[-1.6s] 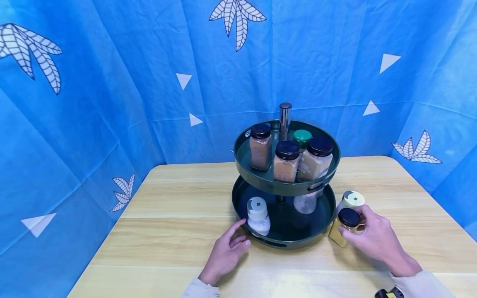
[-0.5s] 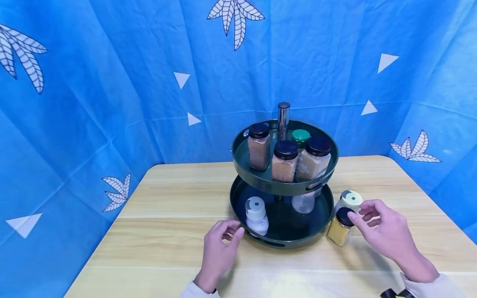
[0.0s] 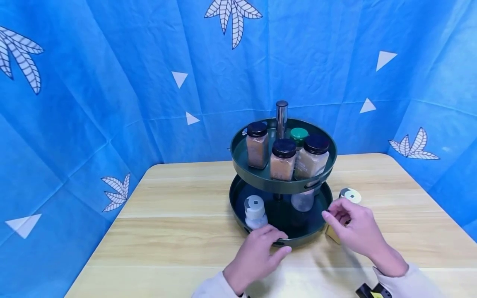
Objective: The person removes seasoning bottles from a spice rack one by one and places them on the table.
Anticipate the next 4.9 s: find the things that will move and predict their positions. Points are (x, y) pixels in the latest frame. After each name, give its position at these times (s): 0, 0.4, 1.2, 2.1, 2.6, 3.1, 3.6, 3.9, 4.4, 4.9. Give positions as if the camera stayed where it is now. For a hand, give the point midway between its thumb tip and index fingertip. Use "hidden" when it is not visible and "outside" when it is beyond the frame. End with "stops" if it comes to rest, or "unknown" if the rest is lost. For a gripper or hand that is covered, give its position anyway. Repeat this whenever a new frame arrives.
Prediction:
left hand: (286, 244) (301, 244) (253, 232) (246, 229) (246, 230) unknown
right hand: (325, 215) (303, 227) (316, 213) (309, 209) (293, 213) (285, 211) (285, 212) (286, 214) (287, 216) (290, 215)

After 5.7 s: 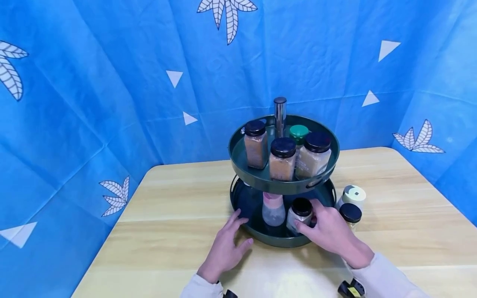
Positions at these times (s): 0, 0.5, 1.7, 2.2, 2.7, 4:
square glass jar of pale seasoning with black lid: (299, 216) (299, 214) (301, 213) (302, 212) (303, 212) (311, 207)
right hand: (298, 214) (299, 213) (300, 211) (301, 210) (303, 210) (312, 204)

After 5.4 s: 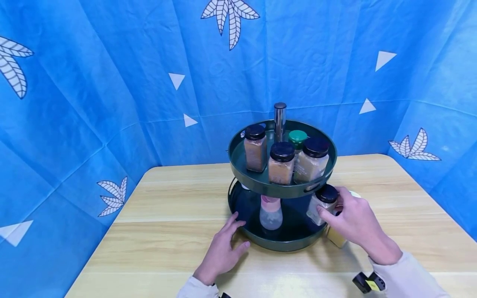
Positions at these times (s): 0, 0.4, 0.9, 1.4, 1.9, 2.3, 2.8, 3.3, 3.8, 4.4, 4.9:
square glass jar of pale seasoning with black lid: (322, 204) (325, 203) (329, 201) (331, 198) (336, 193) (341, 191) (348, 188) (355, 188) (361, 189) (367, 191) (370, 194)
right hand: (324, 202) (327, 201) (331, 199) (334, 196) (339, 191) (345, 189) (352, 187) (358, 186) (366, 187) (371, 189) (375, 192)

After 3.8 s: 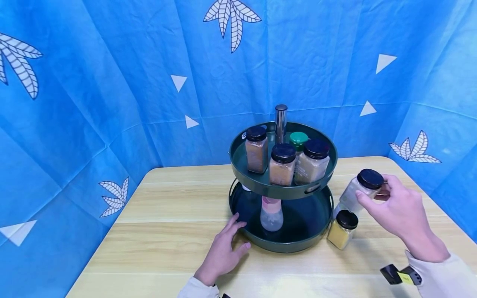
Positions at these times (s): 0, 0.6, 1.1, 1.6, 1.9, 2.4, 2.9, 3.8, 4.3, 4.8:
square glass jar of pale seasoning with black lid: (361, 190) (368, 193) (371, 196) (378, 198) (379, 200) (379, 204) (379, 207) (376, 214) (375, 218) (373, 222)
right hand: (367, 188) (372, 191) (376, 194) (382, 195) (385, 196) (386, 201) (384, 204) (377, 211) (375, 215) (375, 219)

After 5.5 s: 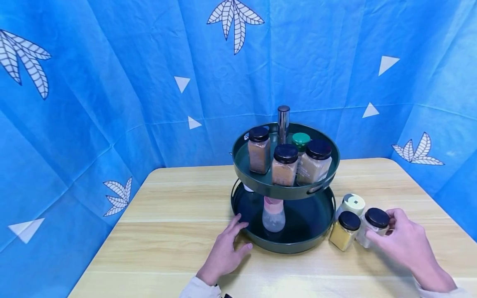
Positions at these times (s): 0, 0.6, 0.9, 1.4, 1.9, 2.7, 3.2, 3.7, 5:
clear seasoning bottle with pink cap: (274, 214) (274, 214) (274, 214) (274, 214) (274, 214) (274, 214) (274, 214) (274, 214) (263, 206)
right hand: (373, 225) (370, 228) (371, 229) (371, 228) (373, 225) (334, 240) (311, 241) (303, 245) (302, 247)

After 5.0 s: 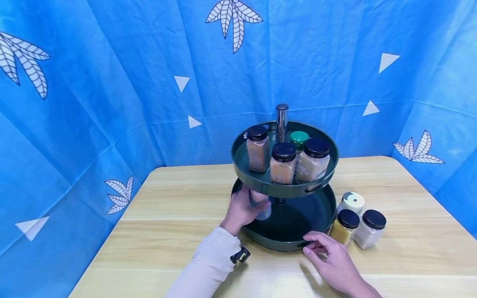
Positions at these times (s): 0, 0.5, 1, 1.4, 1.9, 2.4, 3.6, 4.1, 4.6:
clear seasoning bottle with pink cap: (261, 204) (261, 204) (261, 204) (259, 204) (257, 203) (255, 201) (250, 199) (247, 198) (243, 197)
left hand: (259, 191) (258, 190) (259, 191) (258, 190) (256, 191) (254, 189) (248, 188) (244, 188) (240, 188)

